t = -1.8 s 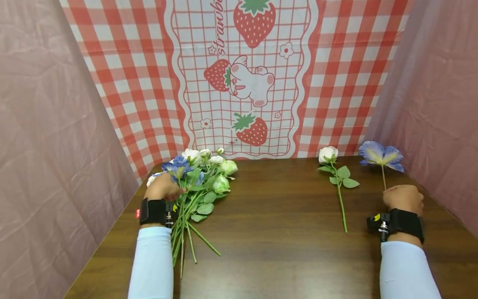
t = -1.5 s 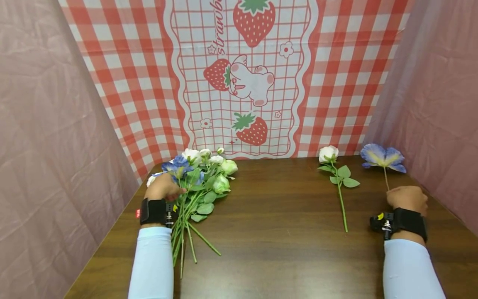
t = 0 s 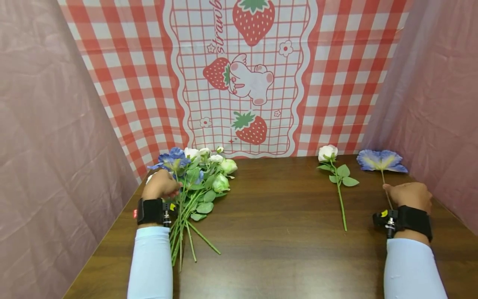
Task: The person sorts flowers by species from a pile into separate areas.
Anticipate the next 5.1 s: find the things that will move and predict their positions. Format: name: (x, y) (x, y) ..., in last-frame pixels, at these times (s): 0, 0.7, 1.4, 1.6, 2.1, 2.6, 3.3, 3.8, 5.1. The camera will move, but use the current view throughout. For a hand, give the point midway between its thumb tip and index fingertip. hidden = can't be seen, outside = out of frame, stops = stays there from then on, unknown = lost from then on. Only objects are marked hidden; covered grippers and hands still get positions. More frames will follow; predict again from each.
blue iris: (175, 169) (169, 152) (172, 137) (176, 134) (188, 131) (203, 129) (239, 139) (249, 144) (251, 138)
left hand: (185, 189) (181, 173) (189, 161) (191, 158) (205, 154) (221, 152) (254, 157) (264, 162) (270, 162)

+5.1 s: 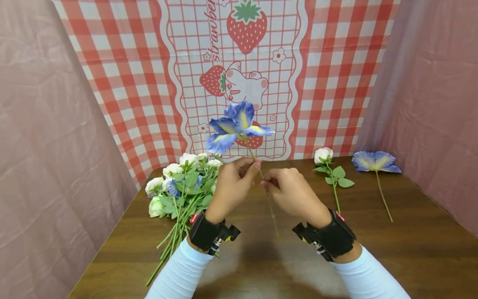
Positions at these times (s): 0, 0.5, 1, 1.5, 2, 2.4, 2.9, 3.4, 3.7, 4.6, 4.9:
blue iris: (246, 141) (251, 143) (252, 141) (250, 141) (236, 138) (235, 134) (268, 113) (326, 107) (350, 115) (381, 140) (382, 145)
left hand: (265, 164) (264, 165) (264, 165) (263, 165) (254, 159) (251, 156) (223, 178) (195, 197) (196, 207) (197, 204) (195, 200)
right hand: (267, 184) (265, 184) (264, 186) (263, 188) (261, 193) (263, 189) (293, 169) (337, 157) (355, 159) (379, 174) (380, 181)

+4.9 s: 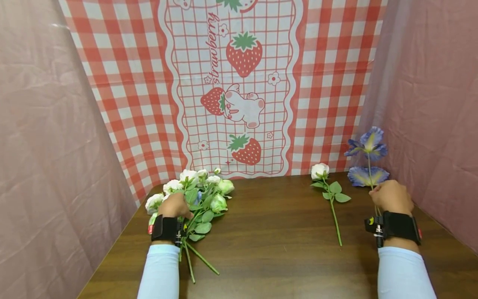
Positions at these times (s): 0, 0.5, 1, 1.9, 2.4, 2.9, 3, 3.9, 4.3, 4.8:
blue iris: (368, 155) (370, 169) (369, 176) stops
single white rose: (190, 196) (190, 196) (190, 196) (188, 197) (186, 194) (172, 182) (171, 178) (196, 165) (220, 167) (238, 168)
left hand: (195, 214) (192, 212) (189, 211) (188, 214) (185, 207) (180, 194) (179, 192) (201, 173) (224, 176) (240, 180)
right hand: (374, 193) (378, 200) (387, 208) (389, 208) (388, 202) (385, 187) (383, 185) (358, 174) (337, 173) (300, 178)

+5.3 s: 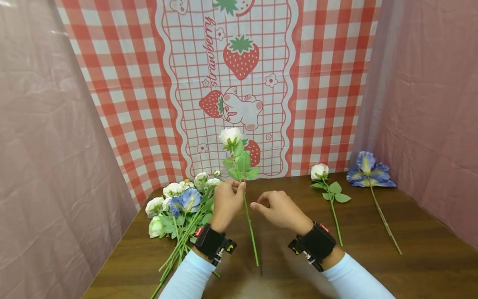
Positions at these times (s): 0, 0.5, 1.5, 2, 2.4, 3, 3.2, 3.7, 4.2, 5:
single white rose: (241, 173) (247, 175) (246, 173) (246, 172) (246, 172) (246, 171) (245, 172) (254, 175) (278, 176) (303, 186)
left hand: (249, 185) (256, 187) (260, 195) (259, 195) (259, 195) (259, 194) (259, 194) (253, 191) (223, 187) (199, 198)
right hand: (258, 206) (255, 215) (256, 211) (257, 211) (258, 211) (257, 211) (257, 207) (264, 202) (287, 199) (311, 204)

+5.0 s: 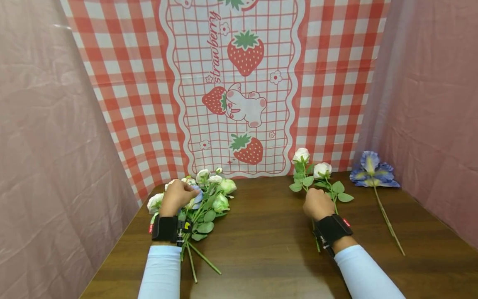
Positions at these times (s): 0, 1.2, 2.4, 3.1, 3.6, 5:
single white rose: (306, 185) (309, 194) stops
white multi-bloom flower stem with bud: (207, 192) (207, 192) (207, 192) (206, 190) (206, 186) (203, 156)
left hand: (202, 195) (192, 211) (199, 218) (194, 212) (193, 207) (196, 186)
right hand: (313, 204) (318, 207) (319, 207) (320, 208) (320, 207) (317, 194)

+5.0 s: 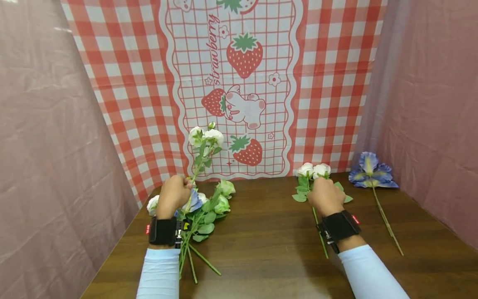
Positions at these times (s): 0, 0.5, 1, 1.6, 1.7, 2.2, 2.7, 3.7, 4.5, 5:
white multi-bloom flower stem with bud: (201, 158) (211, 143) (231, 135) (250, 134) (251, 134) (251, 135) (254, 134) (250, 134) (249, 133) (247, 131)
left hand: (196, 187) (209, 177) (229, 176) (253, 181) (255, 182) (261, 184) (265, 182) stops
right hand: (316, 195) (308, 186) (295, 181) (269, 194) (264, 198) (261, 205) (263, 203) (262, 198) stops

